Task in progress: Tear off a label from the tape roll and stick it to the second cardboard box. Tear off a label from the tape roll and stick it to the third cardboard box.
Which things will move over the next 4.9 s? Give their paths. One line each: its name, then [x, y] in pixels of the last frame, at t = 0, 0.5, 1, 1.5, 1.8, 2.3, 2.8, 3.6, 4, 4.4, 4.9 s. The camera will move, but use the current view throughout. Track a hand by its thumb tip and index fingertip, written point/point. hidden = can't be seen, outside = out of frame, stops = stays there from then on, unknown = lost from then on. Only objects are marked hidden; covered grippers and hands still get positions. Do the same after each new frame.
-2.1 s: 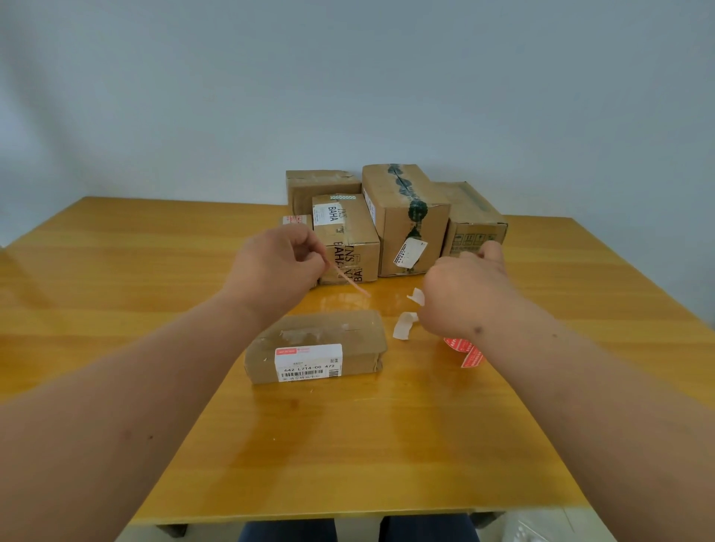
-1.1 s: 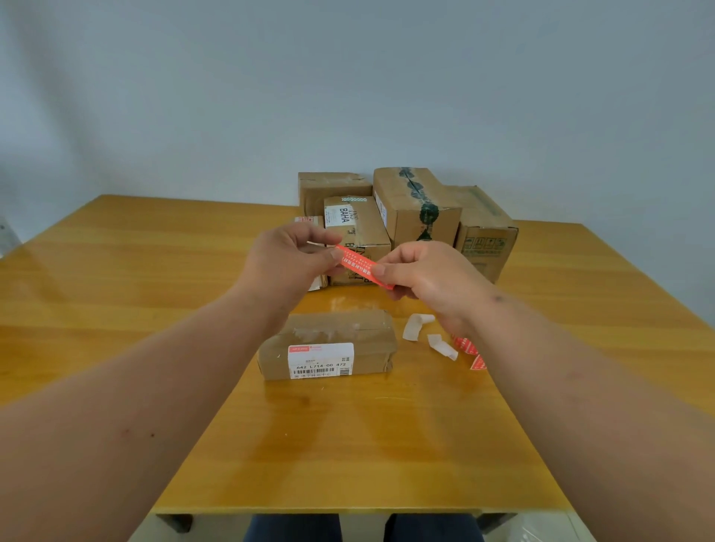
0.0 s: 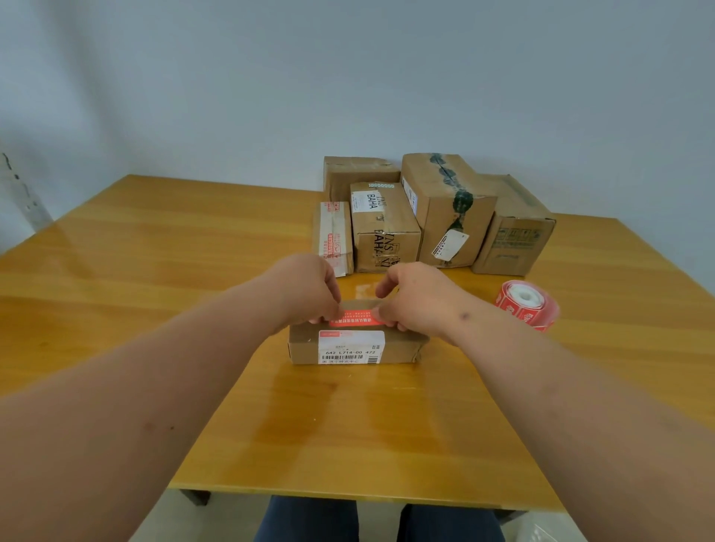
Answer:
long brown box with white shipping label: [355, 334] [355, 334] [355, 334] [355, 334] [361, 335] [361, 336] [359, 337] [316, 331] [257, 242] [262, 224] [259, 233]
long box with red-printed white tape: [333, 237] [333, 237] [333, 237] [333, 237] [333, 237] [333, 237] [333, 237] [333, 237] [333, 237] [322, 228] [348, 298]
red label sticker: [356, 318] [357, 317] [356, 319] [361, 315] [365, 317] [366, 320] [363, 323] [319, 312] [258, 232] [259, 213] [258, 218]
left hand: [338, 312]/[340, 307] [339, 310]/[339, 306] [339, 313]/[336, 306] [328, 305]/[332, 295] [360, 319]/[336, 296] [344, 304]/[344, 288] [328, 317]/[342, 291] [274, 313]/[314, 267] [251, 258]/[247, 236] [259, 247]/[279, 201] [336, 308]/[348, 269]
right hand: [373, 310]/[371, 296] [375, 309]/[374, 305] [374, 304]/[375, 301] [396, 301]/[395, 297] [378, 314]/[392, 291] [391, 301]/[392, 299] [393, 316]/[386, 307] [327, 351]/[337, 303] [268, 260]/[278, 231] [304, 265]/[315, 240] [376, 308]/[367, 299]

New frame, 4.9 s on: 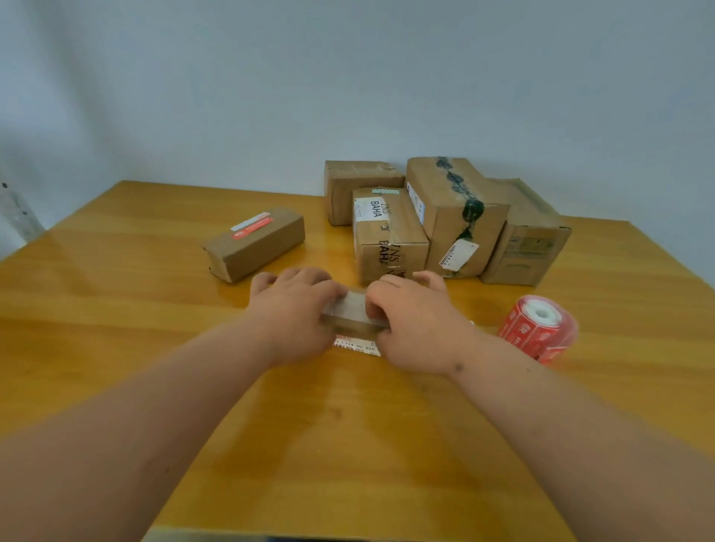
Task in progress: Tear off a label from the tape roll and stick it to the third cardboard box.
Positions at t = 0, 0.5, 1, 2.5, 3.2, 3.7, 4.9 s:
long box with red-printed white tape: [353, 321] [380, 337] [373, 342] stops
roll of red labels: [535, 330] [535, 330] [528, 339] stops
red label sticker: hidden hidden hidden [504, 349] [501, 327] [504, 326] [506, 312]
left hand: [340, 327]/[351, 283] [457, 325]/[454, 283] [538, 339]/[530, 324] [519, 316]/[521, 331] [524, 312]/[515, 328] [520, 323]/[513, 332] [518, 317]/[514, 327]
right hand: [382, 327]/[372, 318] [559, 310]/[549, 311] [531, 345]/[545, 347] [514, 331]/[526, 320] [511, 324]/[526, 330] [508, 330]/[531, 334] [513, 327]/[538, 328]

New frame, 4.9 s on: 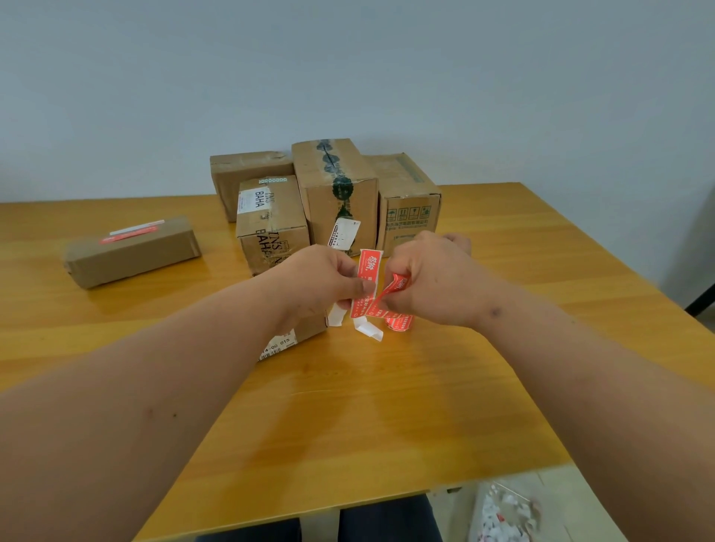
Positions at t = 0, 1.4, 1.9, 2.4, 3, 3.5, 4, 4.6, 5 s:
roll of red labels: [400, 306] [377, 306] stops
red label sticker: [365, 282] [343, 254] [319, 243] [299, 241] [298, 245] [306, 257] [296, 282] [261, 255] [284, 251]
white backing paper strip: hidden hidden hidden hidden hidden hidden [302, 281] [341, 313] [312, 348]
left hand: [376, 284]/[375, 295] [352, 257]/[352, 271] [326, 238]/[332, 267] [297, 284]/[282, 268] [290, 284]/[294, 270] [292, 289]/[301, 277] [293, 280]/[295, 282] [233, 248]/[238, 255] [239, 242]/[250, 241]
right hand: [371, 295]/[397, 293] [345, 278]/[356, 289] [317, 279]/[342, 287] [295, 285]/[305, 291] [289, 285]/[295, 294] [291, 282]/[292, 289] [304, 287]/[309, 294] [351, 280]/[363, 301] [326, 253]/[329, 271]

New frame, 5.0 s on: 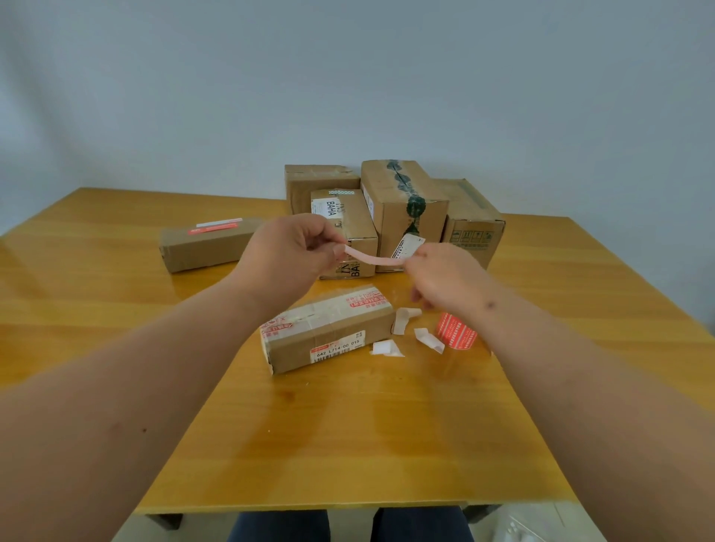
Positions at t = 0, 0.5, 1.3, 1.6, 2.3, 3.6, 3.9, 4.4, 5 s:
red label sticker: [373, 258] [352, 264] [322, 303] [326, 312] [323, 314] [331, 318] [331, 319] [328, 322] [327, 326]
left hand: [340, 245]/[349, 246] [325, 265]/[335, 252] [316, 296]/[304, 305] [315, 306]/[306, 309] [317, 306]/[306, 309] [325, 321]/[312, 297] [324, 324]/[314, 296] [288, 326]/[297, 311] [314, 315]/[308, 310]
right hand: [408, 265]/[407, 281] [379, 264]/[373, 254] [345, 288]/[325, 291] [346, 291]/[331, 287] [339, 295]/[335, 295] [346, 300]/[350, 285] [340, 302]/[349, 290] [356, 307]/[349, 294] [337, 312]/[357, 312]

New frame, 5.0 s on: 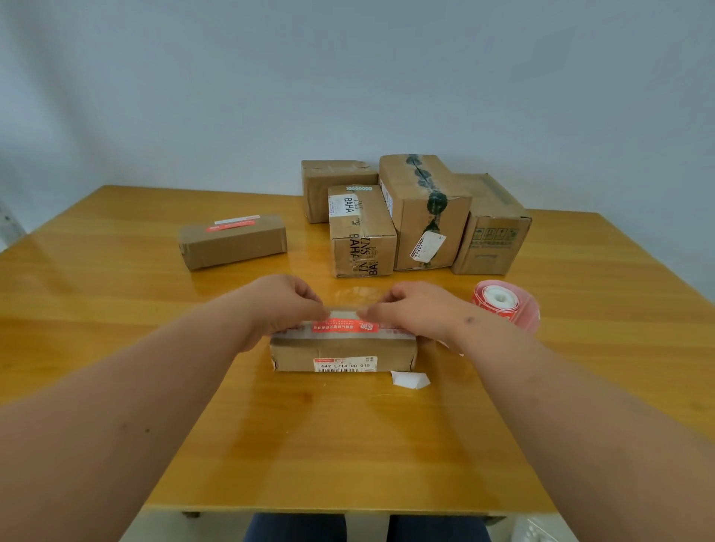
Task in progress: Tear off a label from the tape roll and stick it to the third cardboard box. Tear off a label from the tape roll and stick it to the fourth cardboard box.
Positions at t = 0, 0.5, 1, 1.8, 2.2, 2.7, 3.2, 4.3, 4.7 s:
long box with red-printed white tape: [344, 341] [343, 342] [345, 342] [335, 304] [327, 339] [340, 332] stops
roll of red labels: [499, 306] [499, 306] [499, 306] [499, 306] [499, 306] [499, 306] [497, 328] [503, 340] [503, 340]
left hand: [332, 315]/[326, 309] [327, 337]/[329, 315] [315, 330]/[327, 311] [299, 260]/[287, 263] [292, 355]/[301, 299] [402, 295]/[390, 260] [470, 313]/[455, 279] [479, 319]/[478, 326] [469, 319]/[471, 327]
right hand: [355, 312]/[375, 312] [338, 332]/[367, 320] [363, 324]/[371, 321] [382, 300]/[375, 284] [368, 347]/[360, 304] [490, 280]/[482, 266] [468, 302]/[497, 285] [468, 320]/[473, 322] [467, 321]/[480, 328]

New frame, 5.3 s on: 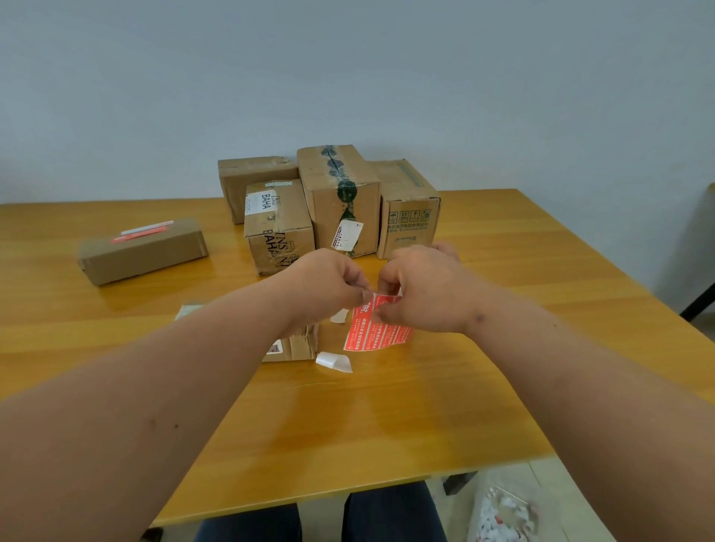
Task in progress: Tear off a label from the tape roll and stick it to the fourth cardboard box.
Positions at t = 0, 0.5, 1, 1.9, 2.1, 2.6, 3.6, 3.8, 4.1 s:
red label sticker: [359, 324] [357, 311] [356, 311] [359, 305] [360, 300] [359, 297] [346, 285] [334, 271] [345, 286]
left hand: [371, 295]/[374, 301] [377, 292]/[372, 300] [371, 289]/[369, 299] [365, 291]/[364, 300] [374, 297]/[372, 298] [374, 279]/[367, 298] [353, 279]/[351, 288] [344, 264]/[343, 271] [355, 283]/[357, 293]
right hand: [368, 307]/[385, 304] [368, 301]/[385, 303] [364, 303]/[389, 304] [362, 307]/[389, 304] [368, 306]/[393, 306] [365, 302]/[386, 309] [360, 312]/[371, 310] [358, 313]/[370, 302] [353, 246]/[357, 258]

